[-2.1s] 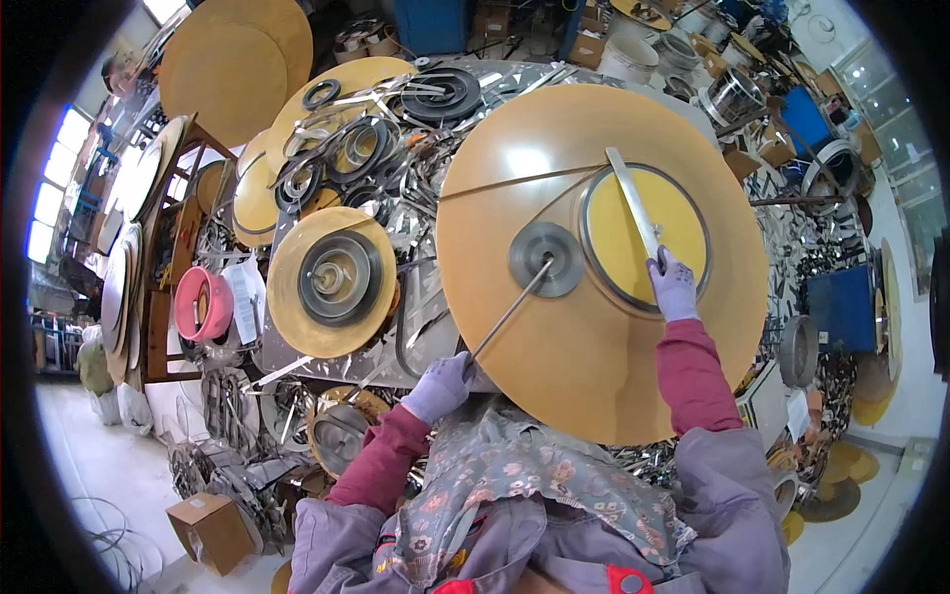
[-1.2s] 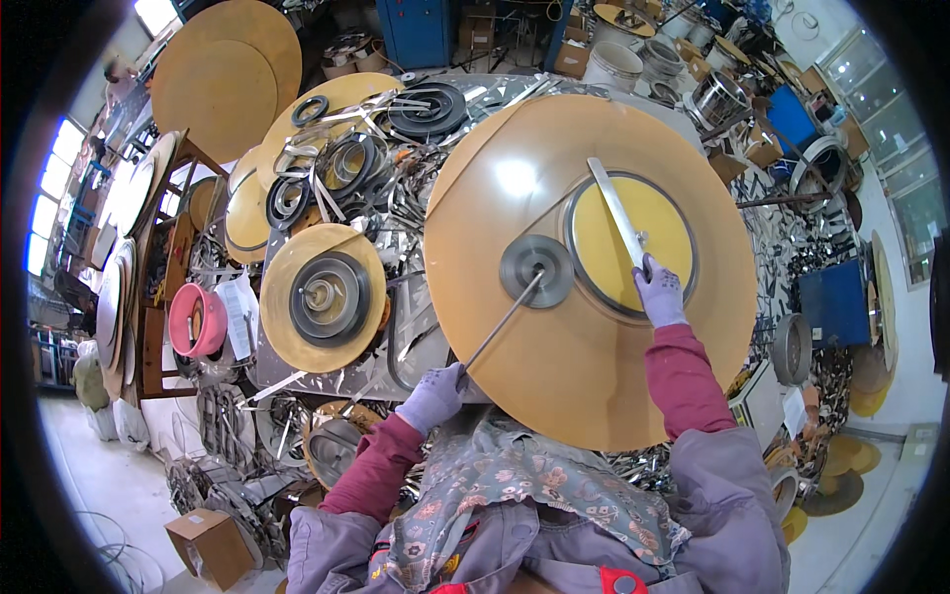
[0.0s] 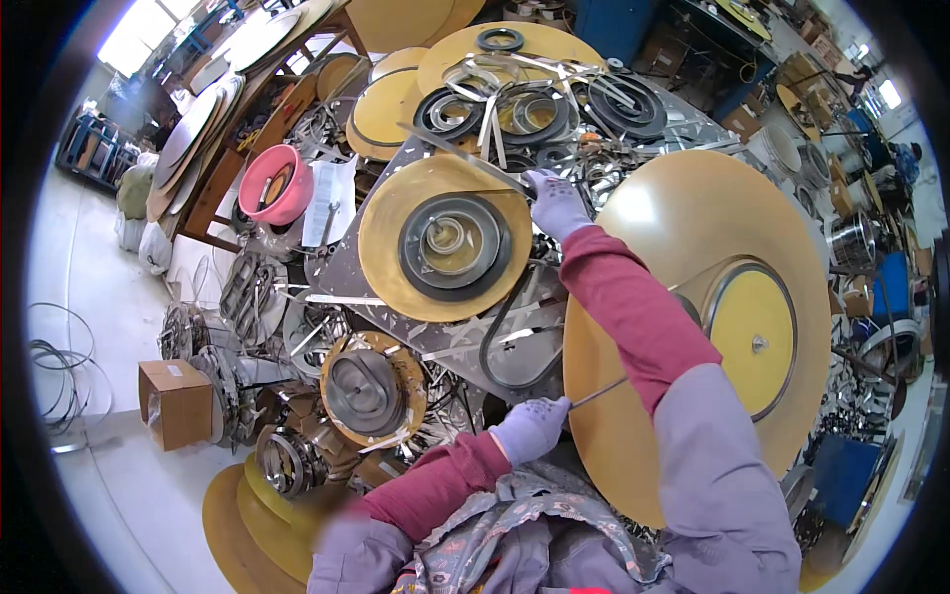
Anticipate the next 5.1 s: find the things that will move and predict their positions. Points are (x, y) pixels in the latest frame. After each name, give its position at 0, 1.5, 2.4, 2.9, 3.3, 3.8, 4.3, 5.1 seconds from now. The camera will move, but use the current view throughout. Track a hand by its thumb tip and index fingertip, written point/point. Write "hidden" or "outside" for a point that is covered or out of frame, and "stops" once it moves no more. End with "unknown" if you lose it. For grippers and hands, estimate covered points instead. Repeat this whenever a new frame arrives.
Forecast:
metal rod with round disc: (601, 392) (646, 356) (646, 355) (647, 322) (652, 327) (649, 339) (648, 321) (655, 320)
flat steel ruler: (487, 168) (844, 451) (752, 303) (756, 309) (755, 311) (817, 374) (791, 448) (778, 391)
thin metal strip: (497, 192) (676, 231) stops
left hand: (555, 424)/(561, 407) (527, 404)/(524, 395) (538, 409)/(532, 402) (539, 379)/(537, 370) (543, 392)/(540, 386) (543, 401)/(539, 395) (546, 389)/(549, 377) (553, 386)/(548, 379)
right hand: (534, 190)/(527, 171) (834, 460)/(834, 450) (740, 355)/(747, 346) (743, 359)/(749, 354) (742, 363)/(748, 356) (808, 410)/(821, 394) (779, 456)/(785, 450) (751, 447)/(763, 435)

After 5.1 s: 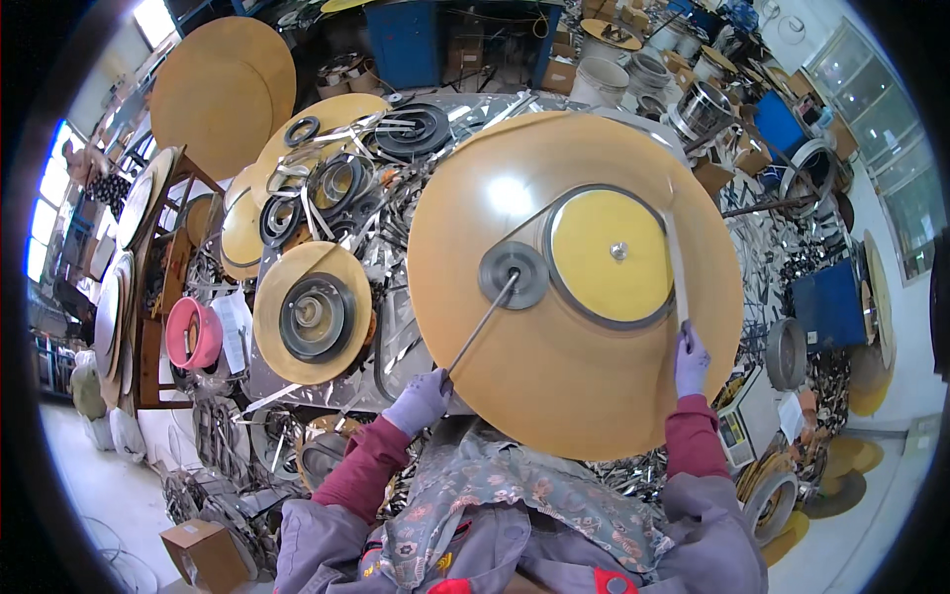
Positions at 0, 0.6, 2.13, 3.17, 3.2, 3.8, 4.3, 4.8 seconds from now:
metal rod with round disc: (508, 288) (528, 326) (527, 328) (478, 277) (477, 277) (501, 287) stops
flat steel ruler: (678, 279) (393, 233) (774, 296) (603, 223) (599, 223) (591, 223) (594, 226) (604, 229)
left hand: (450, 385)/(446, 382) (470, 422)/(467, 412) (454, 415)/(449, 413) (433, 381)/(429, 376) (428, 374)/(423, 370) (447, 382)/(445, 379) stops
right hand: (684, 341)/(690, 324) (416, 236)/(412, 226) (761, 311)/(758, 298) (620, 276)/(624, 263) (620, 276)/(623, 263) (617, 279)/(618, 265) (618, 282)/(620, 268) (625, 286)/(628, 272)

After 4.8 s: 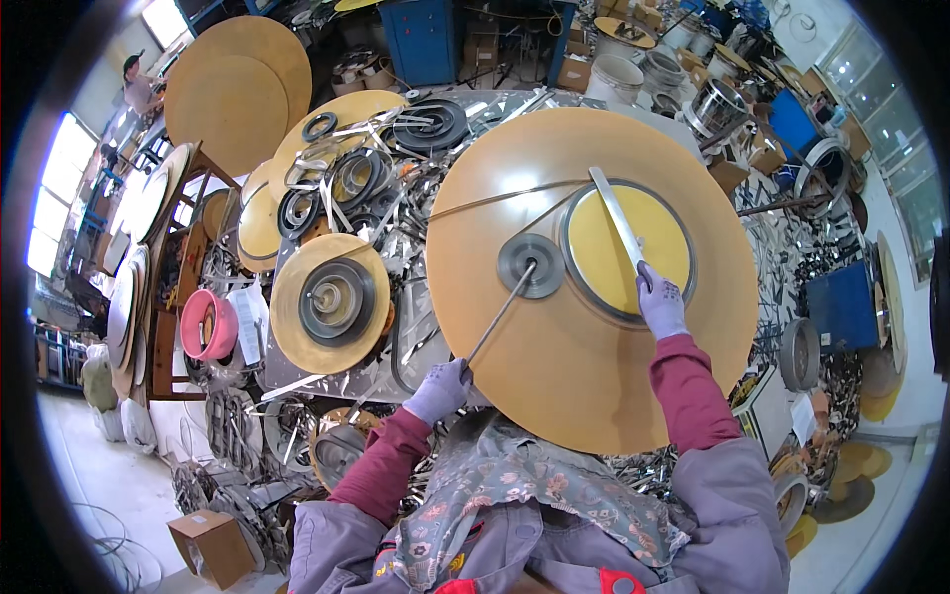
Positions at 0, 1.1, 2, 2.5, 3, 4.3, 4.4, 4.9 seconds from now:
metal rod with round disc: (524, 279) (527, 280) (518, 367) (545, 305) (536, 300) (540, 320) (544, 317) (541, 312)
flat steel ruler: (620, 223) (619, 227) (302, 268) (462, 214) (726, 186) (614, 215) (611, 220) (618, 215)
thin metal strip: (497, 196) (497, 196) (333, 264) (442, 230) (497, 194) (492, 160) stops
left hand: (469, 374)/(465, 374) (472, 374)/(466, 372) (501, 408)/(497, 398) (486, 409)/(487, 401) (474, 397)/(470, 390) (466, 406)/(461, 401) (469, 405)/(465, 401) (474, 401)/(469, 398)
right hand: (641, 279)/(645, 266) (641, 281)/(650, 267) (342, 245)/(326, 244) (521, 212)/(505, 197) (740, 197)/(744, 183) (629, 266)/(633, 253) (629, 274)/(634, 261) (637, 269)/(642, 252)

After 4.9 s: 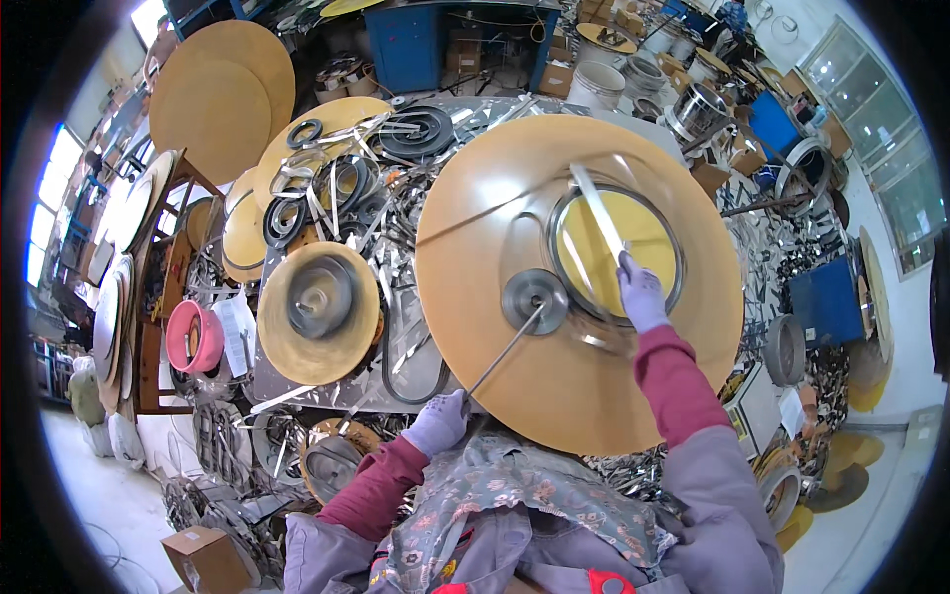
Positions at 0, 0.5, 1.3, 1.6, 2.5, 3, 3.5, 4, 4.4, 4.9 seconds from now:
metal rod with round disc: (530, 318) (523, 315) (511, 312) (498, 325) (529, 355) (531, 349) (488, 314) (501, 302) (497, 329) (520, 313)
flat steel ruler: (603, 220) (629, 276) (675, 292) (673, 286) (667, 264) (704, 201) (792, 292) (782, 275) (647, 244) (598, 222)
left hand: (467, 409)/(461, 405) (458, 406)/(453, 405) (451, 410)/(446, 408) (440, 425)/(434, 421) (457, 450)/(451, 445) (466, 452)/(460, 449) (432, 416)/(427, 414) (438, 398)/(433, 395) (431, 425)/(426, 420) (456, 404)/(451, 403)
right hand: (623, 273)/(627, 256) (650, 333)/(654, 313) (681, 351)/(686, 346) (755, 454)/(761, 445) (722, 302)/(709, 292) (734, 220)/(733, 213) (806, 310)/(808, 303) (774, 282)/(773, 283) (671, 263)/(665, 250) (613, 276)/(617, 263)

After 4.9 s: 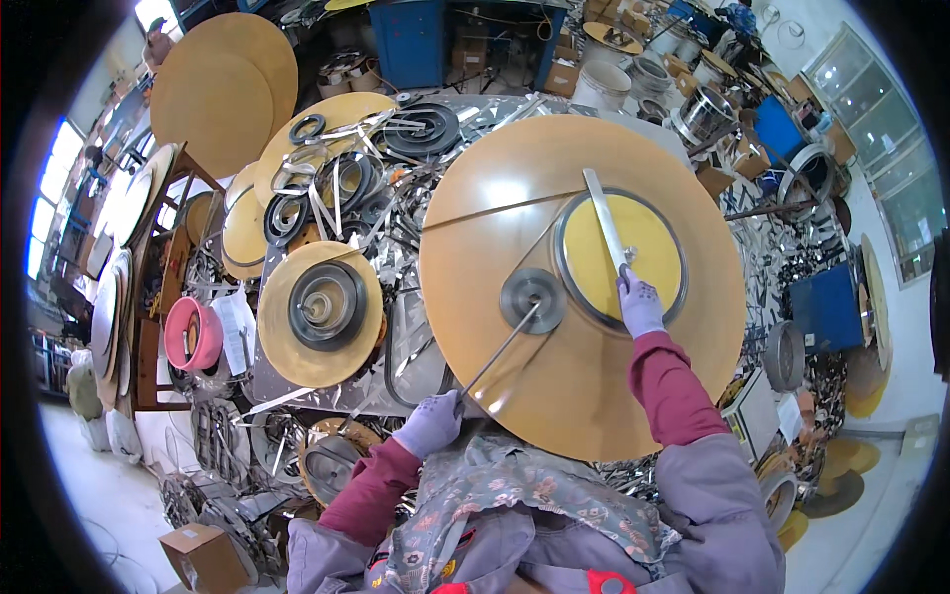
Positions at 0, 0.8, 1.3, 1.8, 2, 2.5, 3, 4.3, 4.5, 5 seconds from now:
metal rod with round disc: (527, 316) (515, 289) (519, 290) (521, 297) (522, 295) (533, 311) (515, 353) (512, 290) (526, 302) (529, 334)
flat steel ruler: (607, 226) (599, 229) (602, 229) (602, 233) (602, 232) (603, 229) (396, 235) (755, 225) (773, 258) (664, 251)
thin metal strip: (490, 211) (490, 211) (490, 211) (490, 211) (490, 211) (490, 211) (355, 255) (491, 209) stops
left hand: (461, 407)/(455, 407) (457, 381)/(455, 377) (460, 388)/(457, 383) (465, 392)/(463, 387) (463, 393)/(461, 386) (469, 405)/(467, 400) (482, 411)/(478, 407) (454, 390)/(454, 384) (461, 394)/(454, 394) (457, 422)/(450, 417)
right hand: (621, 281)/(625, 268) (617, 281)/(621, 268) (620, 281)/(623, 270) (619, 283)/(623, 271) (620, 283)/(624, 271) (625, 284)/(630, 272) (419, 243)/(416, 230) (766, 239)/(771, 221) (786, 268)/(786, 251) (688, 268)/(683, 253)

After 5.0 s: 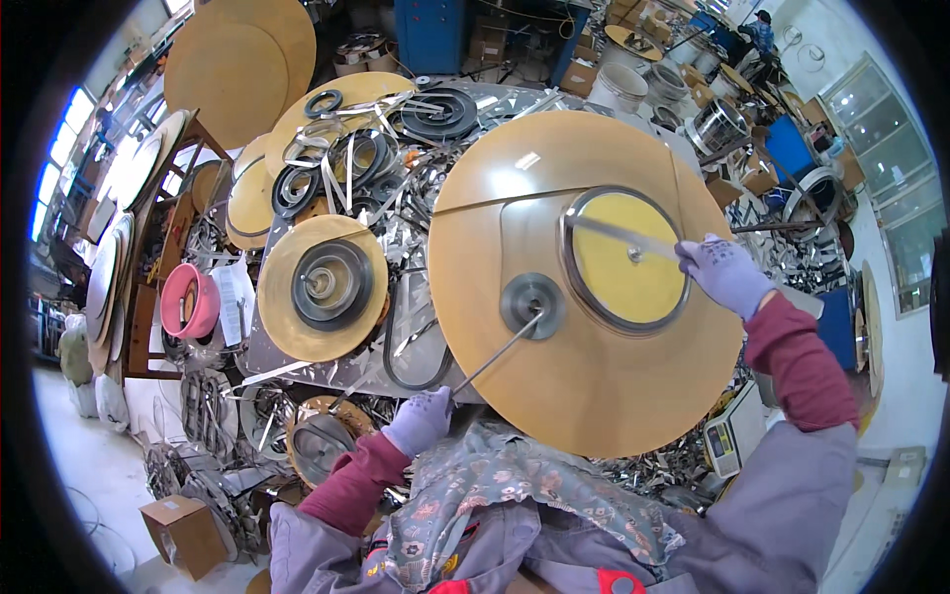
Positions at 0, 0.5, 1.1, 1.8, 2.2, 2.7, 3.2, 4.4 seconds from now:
metal rod with round disc: (528, 324) (519, 290) (529, 295) (515, 279) (523, 284) (520, 282) (527, 289) (529, 297)
flat steel ruler: (668, 251) (625, 222) (617, 225) stops
left hand: (451, 407)/(443, 402) (457, 387)/(452, 382) (461, 385)/(459, 381) (457, 371)/(453, 369) (462, 374)/(456, 372) (459, 373)/(455, 369) (457, 380)/(454, 379) (460, 384)/(456, 382)
right hand: (690, 269)/(686, 255) (634, 272)/(639, 262) (631, 277)/(636, 266) stops

